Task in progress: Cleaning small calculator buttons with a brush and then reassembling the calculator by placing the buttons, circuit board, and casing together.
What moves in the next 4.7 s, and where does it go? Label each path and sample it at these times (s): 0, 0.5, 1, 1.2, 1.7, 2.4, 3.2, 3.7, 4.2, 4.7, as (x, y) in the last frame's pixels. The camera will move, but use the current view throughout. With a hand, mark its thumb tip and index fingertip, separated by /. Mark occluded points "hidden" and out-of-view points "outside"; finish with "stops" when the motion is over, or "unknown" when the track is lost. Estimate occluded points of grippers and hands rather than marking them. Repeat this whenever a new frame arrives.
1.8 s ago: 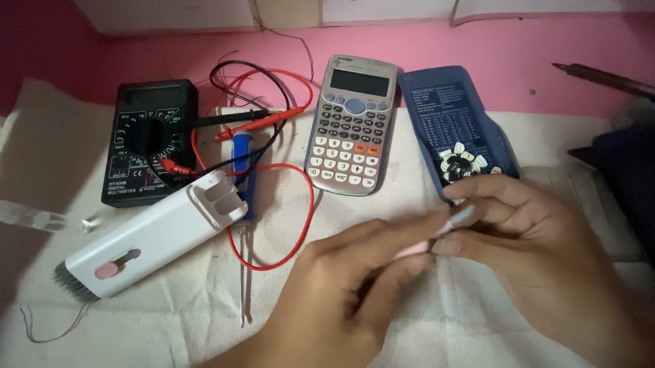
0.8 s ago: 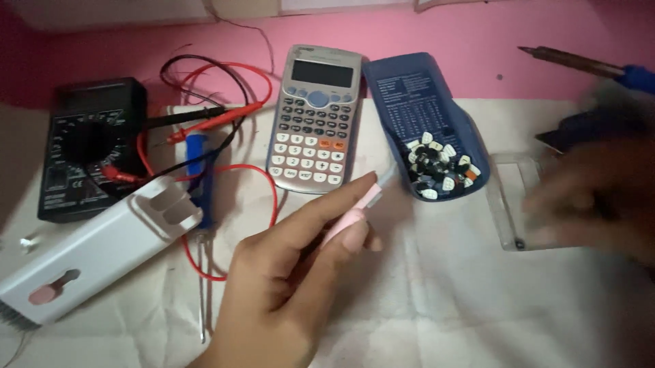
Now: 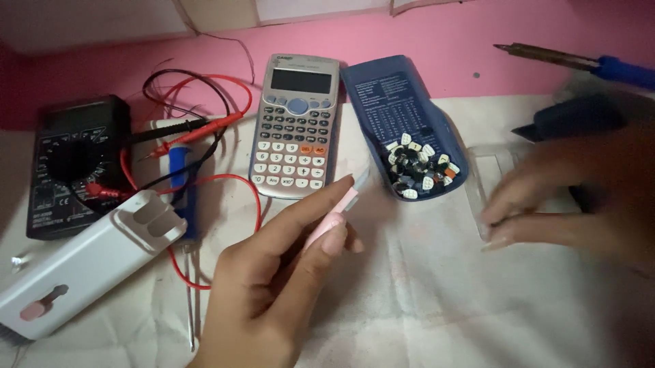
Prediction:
pink cleaning pen with grey tip: (325, 227) (334, 270) (332, 263) (336, 266) (341, 260) (336, 268) (329, 270) (337, 281) (346, 281) (344, 275)
small black calculator button: (489, 235) (392, 249) (388, 242) (388, 240) (376, 217) (377, 211) (377, 221) (382, 224) (383, 224) (387, 223)
left hand: (339, 235)/(353, 187) (363, 284)/(375, 215) (358, 269)/(374, 223) (361, 274)/(373, 237) (362, 267)/(376, 210) (357, 266)/(371, 210) (357, 268)/(370, 218) (363, 283)/(377, 229) (369, 284)/(379, 249) (369, 279)/(377, 246)
right hand: (482, 241)/(490, 232) (398, 244)/(395, 217) (400, 235)/(410, 228) (397, 235)/(406, 227) (385, 222)/(386, 180) (386, 214)/(389, 188) (383, 227)/(388, 197) (389, 223)/(388, 212) (392, 224)/(390, 181) (392, 227)/(396, 193)

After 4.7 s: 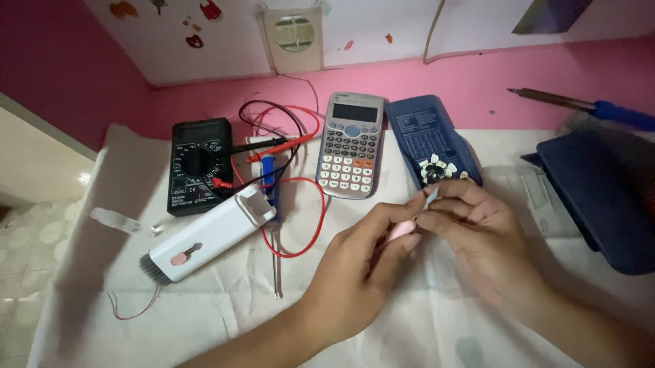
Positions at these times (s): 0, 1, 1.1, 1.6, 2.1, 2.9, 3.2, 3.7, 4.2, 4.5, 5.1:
pink cleaning pen with grey tip: (400, 230) (262, 181) (246, 194) (217, 263) hidden hidden hidden (240, 239) stops
blue calculator back casing: (604, 199) (604, 199) (604, 199) (590, 192) (614, 187) (426, 189) (419, 189) (454, 201) (454, 201) (438, 204) (438, 204)
grey rubber keypad membrane: hidden (653, 146) (653, 146) (653, 146) (653, 146) (653, 146) (653, 146) (628, 142) (644, 130) (475, 218) (459, 191)
grey calculator front frame: hidden hidden hidden outside outside outside outside outside outside outside (652, 144)
small black calculator button: (420, 217) (434, 161) (431, 158) hidden hidden hidden hidden hidden hidden hidden hidden
left hand: (413, 239)/(418, 220) (258, 191)/(263, 144) (240, 207)/(244, 163) (214, 259)/(244, 246) (247, 248)/(267, 234) (270, 232)/(292, 190) (314, 220)/(315, 180) (460, 221)/(476, 188) (457, 231)/(452, 176) (428, 218)/(426, 207) (428, 202)/(418, 151)
right hand: (424, 220)/(427, 194) (442, 167)/(432, 158) (437, 167)/(424, 148) (567, 254)/(618, 166) (601, 237)/outside (412, 236)/(450, 169) (399, 237)/(447, 170) (611, 167)/(612, 131) outside/(654, 128) (486, 208)/(482, 204) (609, 177)/(633, 145)

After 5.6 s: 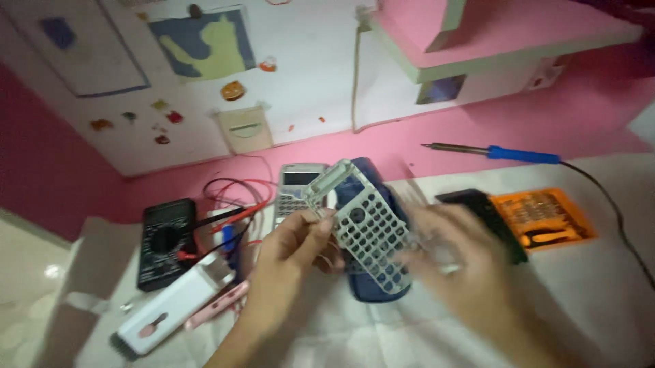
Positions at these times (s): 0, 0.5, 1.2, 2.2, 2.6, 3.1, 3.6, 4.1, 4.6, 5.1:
blue calculator back casing: (377, 256) (377, 256) (377, 256) (377, 256) (377, 256) (377, 256) (377, 256) (377, 256) (377, 256) (406, 267)
grey rubber keypad membrane: (360, 239) (342, 248) (342, 248) (342, 248) (342, 248) (342, 248) (342, 248) (342, 248) (342, 248) (414, 258)
grey calculator front frame: (363, 225) (310, 284) (301, 287) (313, 284) (314, 282) (309, 283) (322, 275) (415, 189) (439, 188) (450, 189)
green circuit board with display: (481, 215) (478, 222) (390, 225) (280, 278) (270, 289) (256, 280) (282, 313) (321, 298) (379, 263) (376, 269)
left hand: (328, 220)/(334, 230) (281, 255)/(284, 265) (275, 228)/(296, 223) (257, 224)/(263, 217) (248, 230)/(251, 215) (232, 219)/(239, 210) (275, 243)/(287, 234) (306, 237)/(313, 230) (365, 238)/(349, 201) (372, 233)/(346, 198)
right hand: (398, 257)/(406, 208) (449, 233)/(485, 223) (389, 213)/(377, 187) (356, 280)/(333, 268) (361, 293)/(342, 265) (355, 283)/(342, 270) (360, 266)/(363, 240) (436, 161)/(414, 160) (454, 165)/(440, 159) (451, 171)/(417, 167)

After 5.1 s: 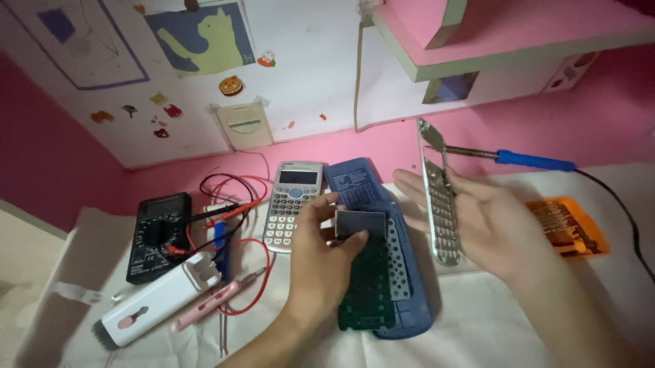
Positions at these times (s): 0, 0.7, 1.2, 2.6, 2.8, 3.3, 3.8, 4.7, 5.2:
blue calculator back casing: (394, 272) (437, 255) (465, 260) (468, 285) stops
grey rubber keypad membrane: (395, 264) (434, 259) (458, 255) (466, 278) stops
grey calculator front frame: (438, 192) (454, 186) (491, 170) (425, 207) (424, 209) (421, 207) (421, 200) (397, 230) (366, 201)
green circuit board with display: (364, 272) (401, 246) (434, 248) (442, 284) stops
left hand: (364, 235)/(339, 197) (399, 208)/(382, 179) (432, 205)/(438, 184) (366, 255)/(364, 240) (365, 255)/(366, 242) (375, 264)/(381, 256) (365, 258)/(375, 252) (418, 315)/(376, 209) (294, 228)/(287, 189)
right hand: (444, 173)/(408, 168) (481, 155)/(450, 156) (525, 150)/(493, 130) (443, 172)/(412, 170) (442, 173)/(413, 167) (439, 174)/(419, 160) (445, 171)/(416, 160) (407, 220)/(382, 210) (389, 170)/(347, 175)

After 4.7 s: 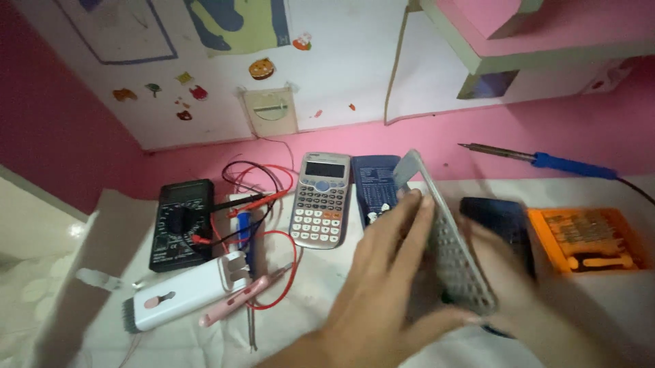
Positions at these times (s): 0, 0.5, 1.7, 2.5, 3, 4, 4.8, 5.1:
grey calculator front frame: (445, 230) (413, 197) (461, 160) (459, 177) stops
left hand: (474, 323)/(430, 207) (334, 222)/(330, 181) (378, 219)/(384, 210) (366, 206)/(379, 192) (372, 212)/(383, 210) (373, 206)/(382, 204) (368, 207)/(396, 199) (367, 196)/(384, 194)
right hand: (446, 219)/(415, 207) (434, 166)/(384, 168) (471, 140)/(435, 152) (446, 162)/(441, 160) (449, 159)/(441, 154) (448, 162)/(438, 162) (450, 160)/(440, 162) (448, 159)/(434, 160)

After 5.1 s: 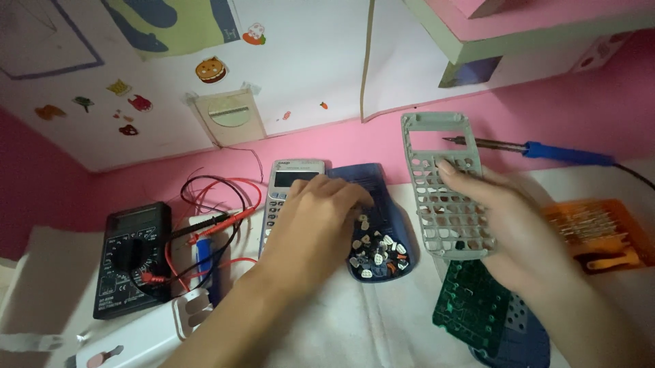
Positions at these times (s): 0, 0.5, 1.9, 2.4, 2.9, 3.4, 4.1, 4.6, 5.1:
left hand: (349, 211)/(368, 207) (332, 219)/(361, 207) (381, 216)/(381, 213) (388, 216)/(387, 212) (379, 240)/(398, 243) (375, 226)/(388, 225) (379, 239)/(394, 225) (373, 240)/(385, 241) (387, 237)/(391, 239)

